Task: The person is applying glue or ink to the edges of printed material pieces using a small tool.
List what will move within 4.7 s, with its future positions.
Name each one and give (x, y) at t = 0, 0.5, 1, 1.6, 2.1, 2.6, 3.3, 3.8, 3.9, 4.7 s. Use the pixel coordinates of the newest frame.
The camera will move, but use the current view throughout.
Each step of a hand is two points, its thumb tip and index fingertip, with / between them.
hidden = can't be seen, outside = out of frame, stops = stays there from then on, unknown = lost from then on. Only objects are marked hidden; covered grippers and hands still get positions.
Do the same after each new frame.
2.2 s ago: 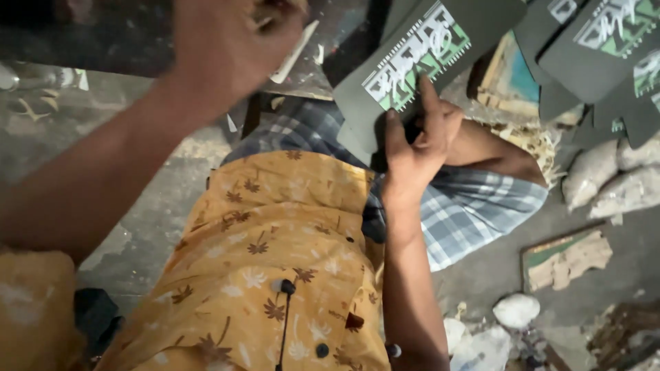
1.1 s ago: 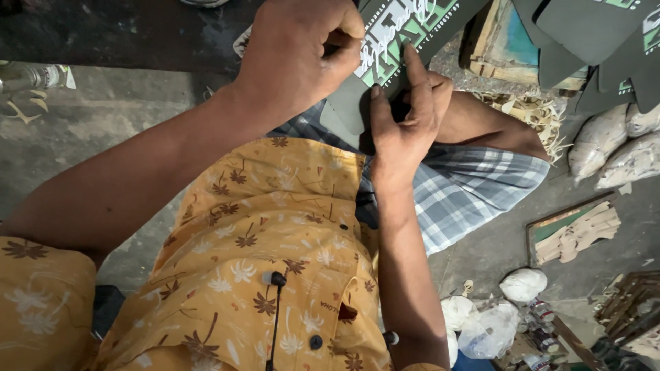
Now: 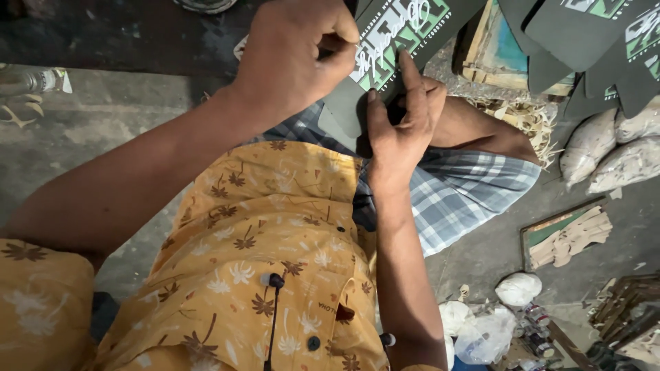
thin applicator stick: (358, 44) (359, 48) (328, 39) (289, 27) (336, 28) outside outside outside outside (274, 2)
dark green printed piece: (398, 43) (399, 46) hidden hidden outside stops
dark green printed piece: hidden hidden (385, 61) (368, 69) (379, 56) (387, 43) (368, 61) (365, 65) (365, 65) (364, 56)
stack of dark green printed pieces: (338, 126) (338, 126) (338, 126) (367, 69) (383, 47) (391, 42) (367, 61) stops
left hand: (354, 41)/(339, 47) (355, 46)/(339, 51) outside/(282, 11) (288, 31)/(272, 34) (322, 20)/(307, 13) outside outside outside outside (271, 10)/outside
right hand: (372, 100)/(405, 55) (372, 100)/(405, 56) outside (360, 130)/(387, 108) (398, 104)/(376, 91) (378, 127)/(373, 105) (383, 101)/(377, 93) (349, 158)/(387, 119) (339, 163)/(370, 121) (339, 153)/(341, 132)

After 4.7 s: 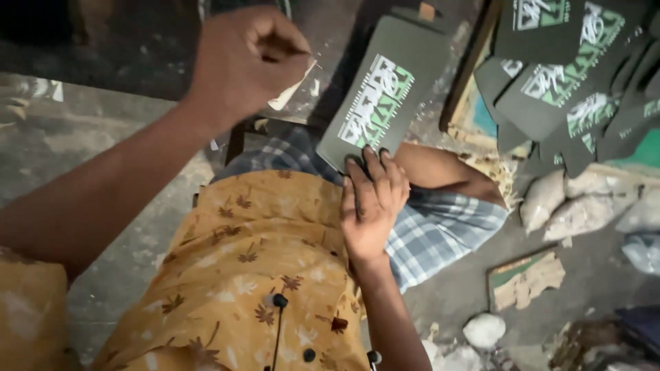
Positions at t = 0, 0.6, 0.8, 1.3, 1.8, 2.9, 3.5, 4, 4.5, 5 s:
thin applicator stick: (312, 55) (382, 69) (378, 71) (385, 76) (386, 80) (416, 73) (415, 75) (416, 73) (354, 55) (294, 37)
left hand: (310, 60)/(300, 51) (377, 72)/(368, 67) (378, 70)/(368, 68) (382, 71)/(373, 73) (383, 74)/(372, 78) (408, 71)/(405, 73) (411, 70)/(401, 75) (406, 69)/(401, 74) (251, 12)/(241, 12) (230, 9)/(227, 4)
right hand: (348, 180)/(351, 162) (362, 166)/(376, 150) (359, 175)/(359, 148) (357, 177)/(351, 150) (357, 176)/(350, 151) (359, 174)/(351, 150) (360, 170)/(351, 150) (355, 176)/(350, 149) (356, 182)/(354, 154) (361, 186)/(353, 156)

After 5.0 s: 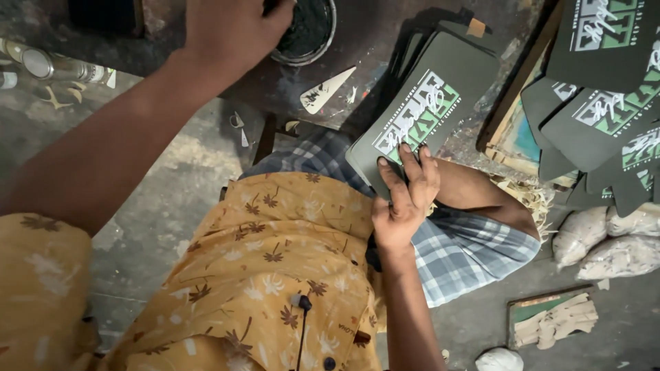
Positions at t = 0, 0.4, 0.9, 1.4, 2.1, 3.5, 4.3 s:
thin applicator stick: (338, 40) (294, 22) (359, 46) (460, 87) (460, 87) (409, 104) hidden
left hand: (278, 6)/(275, 1) (281, 25)/(281, 24) (346, 50)/(346, 49) (452, 80)/(449, 84) (452, 79)/(446, 84) (404, 104)/(397, 104) (308, 33)/(301, 30)

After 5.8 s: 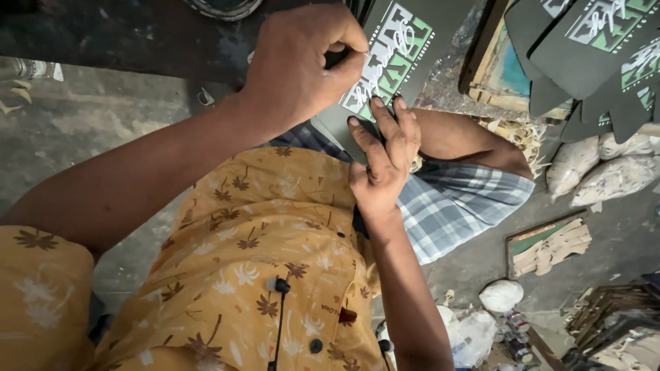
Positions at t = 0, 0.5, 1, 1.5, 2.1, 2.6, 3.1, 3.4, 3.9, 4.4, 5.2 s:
thin applicator stick: (367, 54) (365, 60) (364, 59) (367, 56) (366, 62) (368, 54) (365, 62) (366, 65) (295, 18) outside (354, 68)
dark green printed piece: (388, 62) (388, 64) (387, 64) (386, 64) (387, 64) (388, 63) (389, 63) (389, 63) (386, 58) (390, 65) (400, 52)
left hand: (360, 51)/(351, 53) (358, 54)/(348, 57) (358, 54)/(348, 58) (360, 54)/(348, 60) (356, 54)/(347, 60) (357, 51)/(351, 57) (356, 54)/(347, 60) (355, 56)/(346, 62) (254, 10)/(245, 14) outside (348, 63)/(340, 61)
right hand: (359, 155)/(353, 124) (362, 153)/(352, 124) (361, 156)/(351, 125) (358, 154)/(351, 124) (361, 156)/(352, 124) (358, 153)/(353, 123) (362, 155)/(354, 123) (360, 156)/(354, 124) (356, 154)/(352, 120) (364, 158)/(356, 120) (363, 146)/(361, 99)

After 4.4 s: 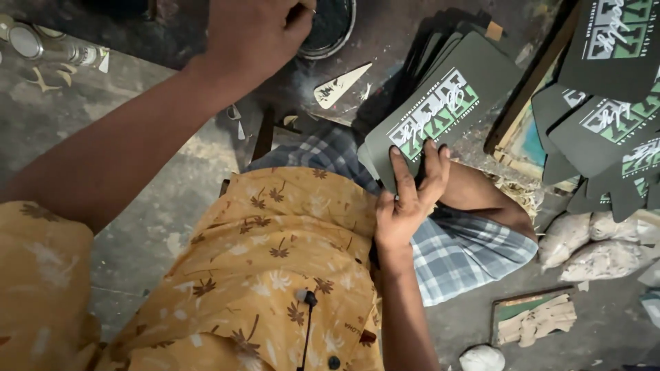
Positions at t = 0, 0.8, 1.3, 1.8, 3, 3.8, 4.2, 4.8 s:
thin applicator stick: (315, 11) (411, 110) (417, 113) (417, 112) (416, 116) (416, 116) (417, 96) (420, 102)
dark green printed piece: (433, 113) (445, 104) stops
left hand: (301, 14)/(300, 9) (406, 106)/(401, 102) (412, 110)/(407, 110) (416, 107)/(406, 110) (413, 111)/(404, 113) (415, 111)/(407, 111) (411, 91)/(405, 94) (414, 97)/(407, 99)
right hand: (392, 188)/(393, 154) (393, 178)/(403, 136) (393, 170)/(401, 137) stops

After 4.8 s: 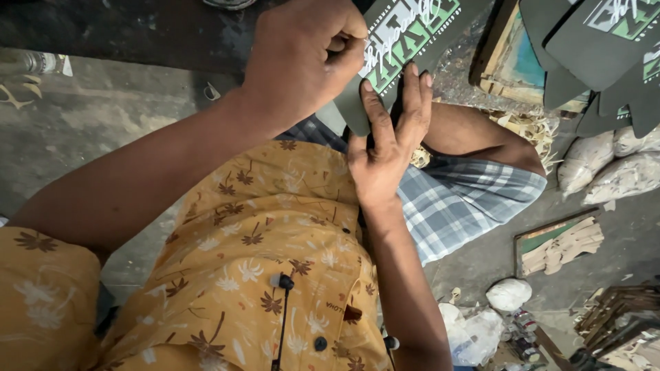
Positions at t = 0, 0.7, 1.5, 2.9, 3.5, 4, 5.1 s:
thin applicator stick: (367, 40) (360, 28) (316, 12) (365, 17) (363, 32) (344, 88) (348, 52)
left hand: (360, 35)/(350, 39) (352, 27)/(346, 30) (307, 17)/(297, 10) (364, 19)/(352, 13) (362, 35)/(351, 31) (341, 89)/(332, 87) (341, 57)/(333, 48)
right hand: (365, 126)/(363, 88) (367, 130)/(364, 91) outside (405, 271)/(411, 261) (410, 271)/(438, 255) (369, 191)/(395, 159) (370, 150)/(371, 108)

